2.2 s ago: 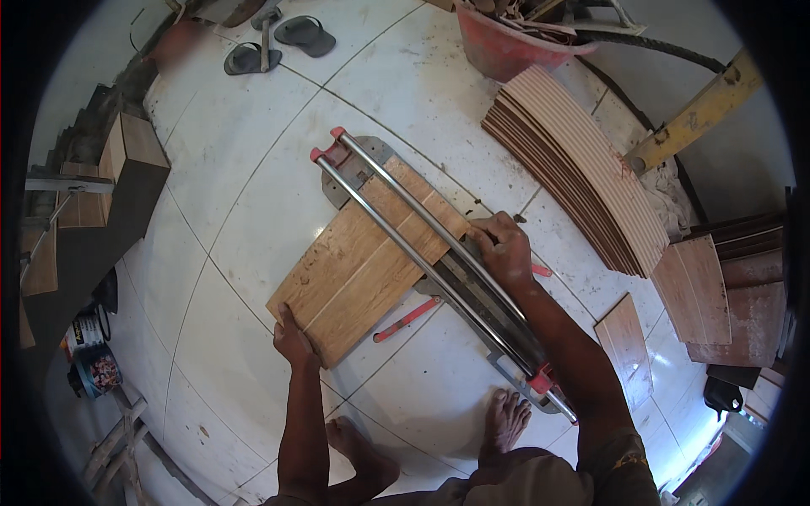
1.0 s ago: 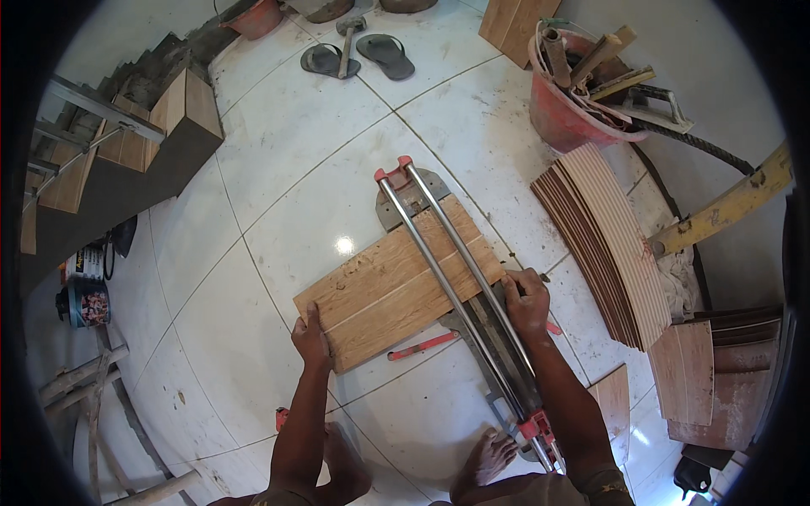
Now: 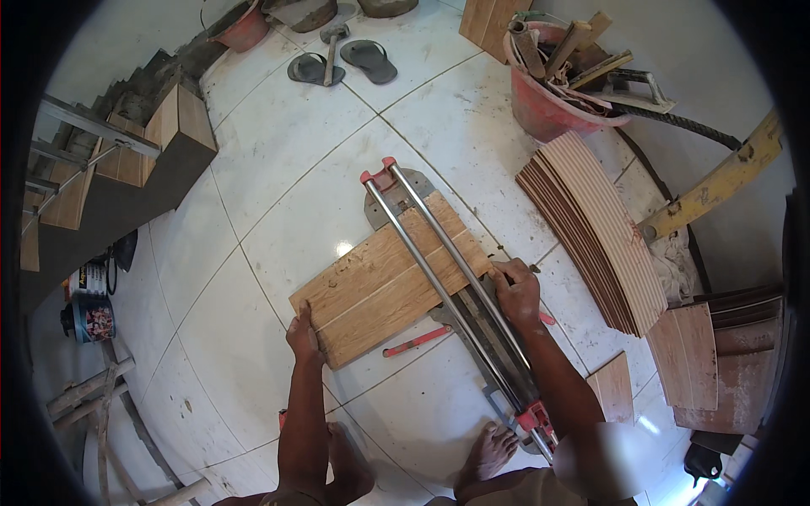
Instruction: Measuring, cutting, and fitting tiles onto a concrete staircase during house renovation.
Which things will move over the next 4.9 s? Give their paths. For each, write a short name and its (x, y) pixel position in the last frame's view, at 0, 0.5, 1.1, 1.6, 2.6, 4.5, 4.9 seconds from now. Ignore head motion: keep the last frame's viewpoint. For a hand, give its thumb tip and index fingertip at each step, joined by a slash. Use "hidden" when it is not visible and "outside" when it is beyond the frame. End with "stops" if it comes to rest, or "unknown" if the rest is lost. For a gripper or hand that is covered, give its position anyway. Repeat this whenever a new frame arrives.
tile cutter's red sliding handle: (535, 424) (535, 424) (535, 424) (547, 422) (486, 331) (440, 232) (445, 253)
right hand: (495, 273)/(494, 265) (493, 272)/(492, 264) (492, 272)/(494, 260) (574, 455)/(572, 454) (513, 384)/(513, 357) (460, 296)/(474, 254) (474, 315)/(495, 308)

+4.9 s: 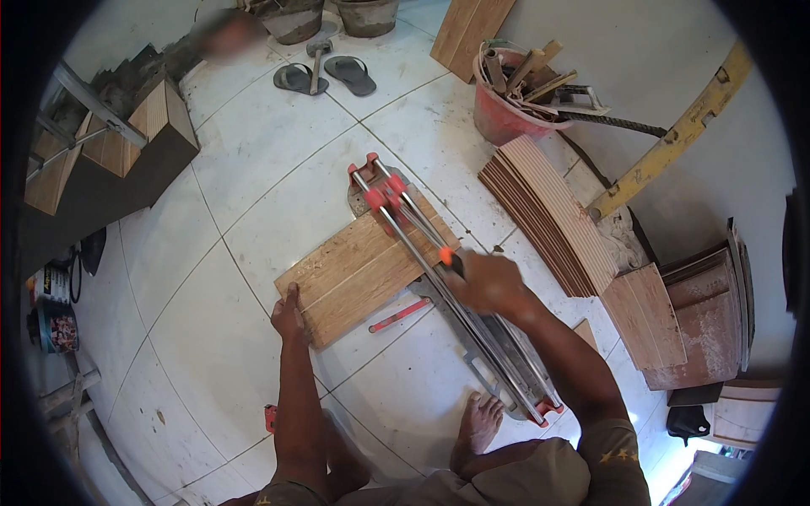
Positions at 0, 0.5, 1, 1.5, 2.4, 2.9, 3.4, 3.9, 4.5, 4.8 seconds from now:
large wood-look tile: (362, 269) (362, 265) (352, 273) (356, 280) outside hidden hidden hidden hidden hidden
small wood-look tile offcut: hidden hidden (436, 217) (438, 119) (438, 119) (438, 119) hidden hidden hidden hidden
tile cutter's red sliding handle: (424, 234) (500, 357) (500, 357) (500, 357) (500, 357) (500, 357) hidden hidden hidden hidden
left hand: (294, 284)/(295, 296) (287, 287)/(291, 298) (286, 295)/(289, 302) (300, 306)/(305, 310) outside outside unknown
right hand: (454, 282)/(470, 278) (492, 302)/(502, 305) (451, 230)/(459, 233) (456, 183)/(463, 182) outside unknown

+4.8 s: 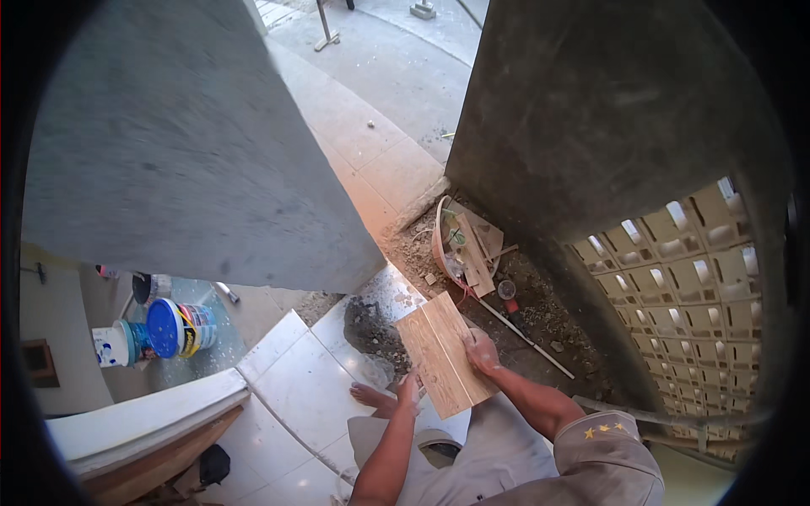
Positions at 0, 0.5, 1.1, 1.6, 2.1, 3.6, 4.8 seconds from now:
large wood-look tile: (447, 354) (442, 312) (456, 309) (436, 314) (429, 321) (429, 321) (423, 324)
red angle grinder: hidden (502, 306) (502, 306) (502, 306) (502, 306) (479, 302) (429, 303)
left hand: (415, 365)/(422, 368) (435, 327)/(429, 329) (451, 337)/(438, 321) (419, 328)/(398, 319) (425, 333)/(404, 317) (464, 307)/(466, 299) (425, 318)/(415, 309)
right hand: (463, 334)/(466, 333) (451, 301)/(455, 298) (470, 291)/(472, 289) (446, 296)/(448, 293) (475, 307)/(477, 304) (476, 329)/(478, 318) (432, 325)/(434, 300)

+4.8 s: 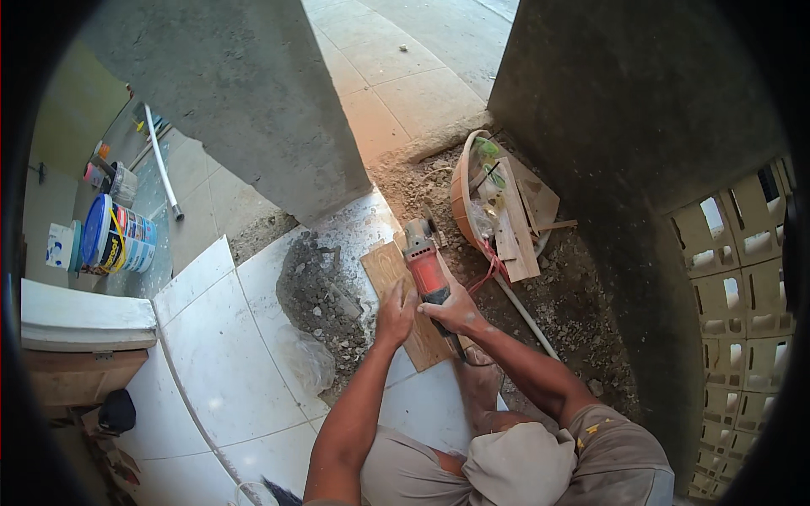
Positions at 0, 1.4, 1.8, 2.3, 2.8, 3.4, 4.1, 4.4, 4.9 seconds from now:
red angle grinder: (427, 269) (414, 250) (413, 249) (414, 250) (414, 252) (418, 258) (418, 258) (417, 255) (421, 263)
right hand: (421, 308)/(436, 267) (411, 284)/(428, 264) (410, 284)/(427, 265) (410, 285)/(429, 265) (413, 288)/(432, 267) (418, 295)/(434, 273) (418, 293)/(432, 274) (417, 290)/(430, 270) (421, 299)/(435, 277)

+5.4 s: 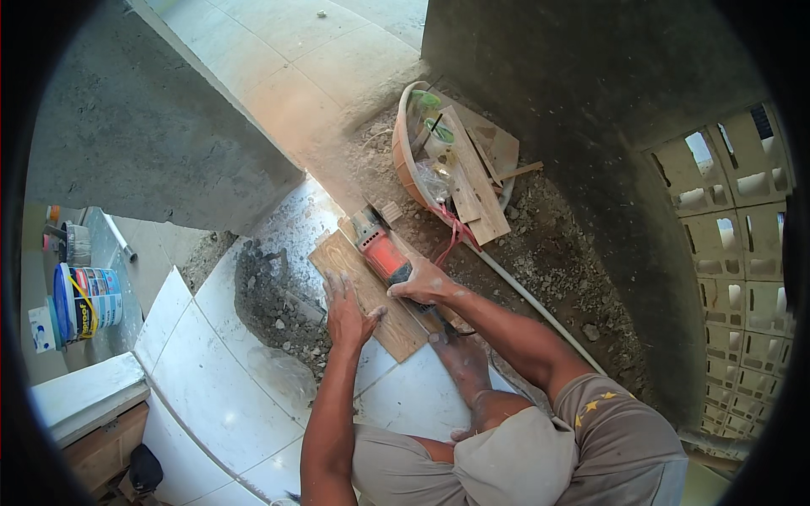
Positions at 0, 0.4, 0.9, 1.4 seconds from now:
red angle grinder: (382, 253) (394, 262) (427, 258) (478, 250)
right hand: (392, 292)/(403, 262) (402, 301)/(409, 267) (426, 307)/(438, 281) (462, 290)/(473, 267)

